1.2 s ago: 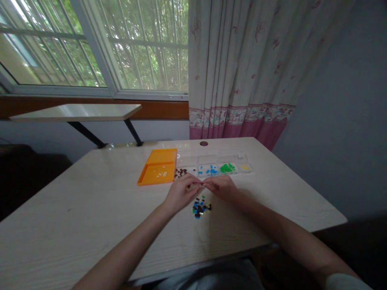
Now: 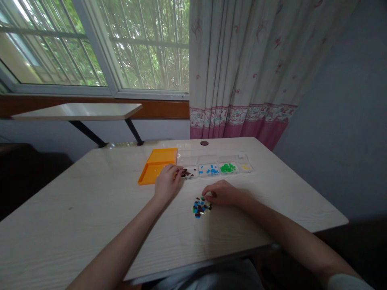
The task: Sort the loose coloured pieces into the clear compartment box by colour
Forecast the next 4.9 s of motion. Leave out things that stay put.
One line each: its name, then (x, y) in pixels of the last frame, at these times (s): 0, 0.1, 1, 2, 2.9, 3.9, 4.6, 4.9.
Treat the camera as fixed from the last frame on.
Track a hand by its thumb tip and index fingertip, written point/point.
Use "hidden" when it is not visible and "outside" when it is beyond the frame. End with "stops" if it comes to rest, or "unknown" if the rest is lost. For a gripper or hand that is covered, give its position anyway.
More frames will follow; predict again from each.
small brown piece: hidden (202, 198) (201, 192) (192, 174) hidden hidden hidden hidden
small green piece: (203, 198) (203, 198) (203, 198) (201, 197) (202, 186) (202, 186) (216, 171) (224, 164)
left hand: (181, 171)/(183, 169) (182, 172)/(184, 170) (200, 191)/(200, 193) (190, 176)/(191, 174) (193, 180)/(194, 178) (201, 188)/(200, 186) (199, 198)/(198, 201) (199, 189)/(199, 192)
right hand: (207, 197)/(204, 196) (207, 197)/(204, 196) (206, 194)/(203, 193) (206, 198)/(202, 197) (205, 186)/(204, 187) (206, 186)/(204, 186) (217, 172)/(215, 171) (226, 165)/(224, 164)

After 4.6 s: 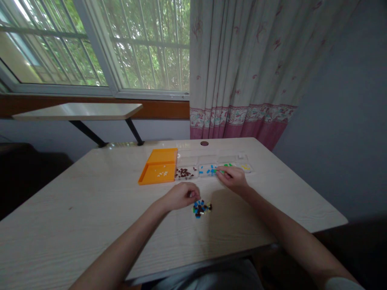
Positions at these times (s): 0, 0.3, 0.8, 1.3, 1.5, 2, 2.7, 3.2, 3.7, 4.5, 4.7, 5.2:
small green piece: (216, 171) (224, 164) hidden hidden hidden hidden hidden hidden hidden hidden hidden hidden
small brown piece: hidden (199, 189) (198, 183) (200, 185) (201, 183) (203, 184) (189, 170) hidden hidden hidden hidden hidden
small brown piece: hidden hidden hidden hidden hidden hidden (202, 200) (204, 187) (203, 186) (190, 172) (188, 170) hidden
small white piece: hidden hidden hidden hidden hidden hidden hidden hidden hidden hidden (208, 202) (207, 191)
left hand: (199, 198)/(198, 201) (199, 189)/(199, 192) (197, 180)/(196, 184) (201, 183)/(199, 187) (200, 180)/(200, 184) (200, 186)/(202, 186) (187, 172)/(188, 172) (191, 178)/(193, 178) (200, 187)/(202, 186) (187, 175)/(189, 173) (187, 173)/(188, 172) (185, 173)/(186, 172)
right hand: (218, 172)/(216, 171) (226, 165)/(224, 164) (210, 180)/(209, 177) (202, 187)/(202, 185) (204, 186)/(203, 185) (205, 186)/(205, 185) (206, 201)/(203, 201) (203, 187)/(205, 187) (203, 185)/(205, 186) (213, 202)/(209, 202) (213, 203)/(209, 202) (210, 192)/(208, 192)

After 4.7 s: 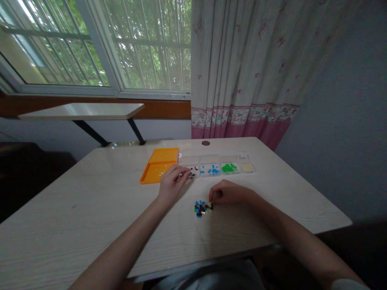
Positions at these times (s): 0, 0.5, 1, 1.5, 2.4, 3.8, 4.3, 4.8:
small white piece: (210, 202) (208, 191) (205, 187) (193, 176) (165, 167) hidden hidden hidden
small blue piece: hidden hidden hidden hidden (197, 203) (197, 203) (197, 202) (199, 188)
left hand: (188, 173)/(189, 172) (186, 173)/(187, 172) (203, 189)/(204, 188) (192, 177)/(191, 174) (164, 169)/(164, 168) (193, 203)/(197, 205) (194, 205)/(196, 205) (199, 189)/(197, 193)
right hand: (215, 203)/(211, 202) (211, 192)/(209, 192) (206, 188)/(206, 186) (216, 204)/(214, 202) (216, 198)/(213, 199) (204, 175)/(203, 175) (204, 176)/(202, 175) (202, 191)/(200, 186)

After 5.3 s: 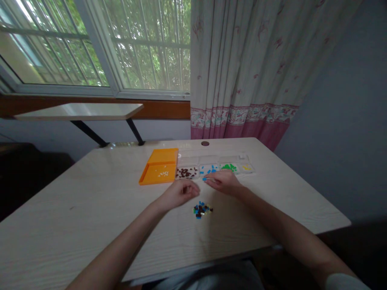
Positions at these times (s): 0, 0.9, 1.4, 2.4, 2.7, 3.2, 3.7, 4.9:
small blue piece: (201, 203) (201, 202) (200, 185) (217, 167) hidden hidden hidden hidden
small blue piece: hidden hidden (203, 204) (203, 204) (198, 197) (197, 195) (200, 186) (216, 167)
left hand: (199, 194)/(198, 194) (200, 200)/(201, 203) (197, 186)/(198, 188) (198, 202)/(204, 205) (195, 197)/(199, 198) (195, 195)/(197, 196) (197, 187)/(197, 188) (191, 207)/(194, 208)
right hand: (207, 181)/(205, 178) (218, 164)/(216, 160) (202, 188)/(201, 187) (219, 167)/(216, 166) (218, 166)/(216, 164) (214, 174)/(212, 173) (201, 190)/(201, 187) (216, 168)/(216, 166)

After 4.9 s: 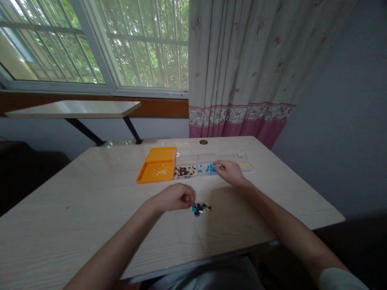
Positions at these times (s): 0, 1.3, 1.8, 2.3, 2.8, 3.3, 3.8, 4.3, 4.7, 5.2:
small brown piece: (193, 205) (198, 189) (194, 178) (185, 171) hidden hidden hidden hidden hidden hidden
small white piece: hidden hidden hidden hidden (205, 196) (200, 187) (199, 184) (187, 175) (170, 166) hidden
small white piece: hidden hidden hidden hidden hidden hidden hidden hidden (207, 198) (203, 179)
left hand: (189, 205)/(192, 206) (196, 190)/(197, 191) (191, 180)/(193, 180) (184, 174)/(186, 172) (180, 170)/(180, 170) (199, 190)/(200, 189) (197, 187)/(198, 187) (187, 178)/(188, 175) (172, 168)/(171, 167) (179, 175)/(181, 174)
right hand: (215, 167)/(214, 164) (202, 191)/(200, 189) (206, 195)/(205, 193) (207, 198)/(206, 197) (209, 198)/(206, 197) (204, 187)/(201, 186) (203, 185)/(203, 183) (209, 206)/(208, 204) (209, 198)/(208, 198) (201, 180)/(203, 182)

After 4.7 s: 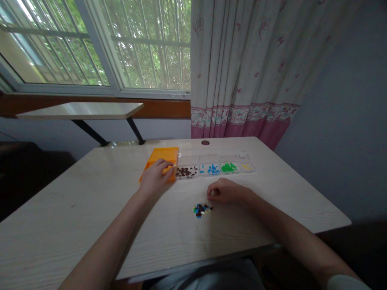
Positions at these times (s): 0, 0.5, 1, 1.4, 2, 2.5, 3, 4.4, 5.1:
small white piece: (209, 199) (205, 180) (201, 182) (195, 177) (187, 172) (165, 168) hidden hidden hidden
small dark brown piece: (212, 209) (212, 209) (212, 209) (212, 209) (211, 207) (209, 198) (204, 187) (187, 169) hidden
left hand: (174, 169)/(173, 167) (182, 175)/(184, 175) (198, 185)/(199, 184) (192, 180)/(193, 179) (186, 175)/(188, 174) (163, 171)/(163, 171) (198, 188)/(202, 185) (186, 173)/(186, 171) (191, 181)/(192, 181)
right hand: (211, 199)/(210, 199) (203, 181)/(205, 183) (201, 180)/(202, 184) (214, 207)/(213, 203) (215, 207)/(211, 205) (212, 200)/(211, 199) (205, 187)/(205, 189) (212, 204)/(208, 204) (213, 205)/(207, 205)

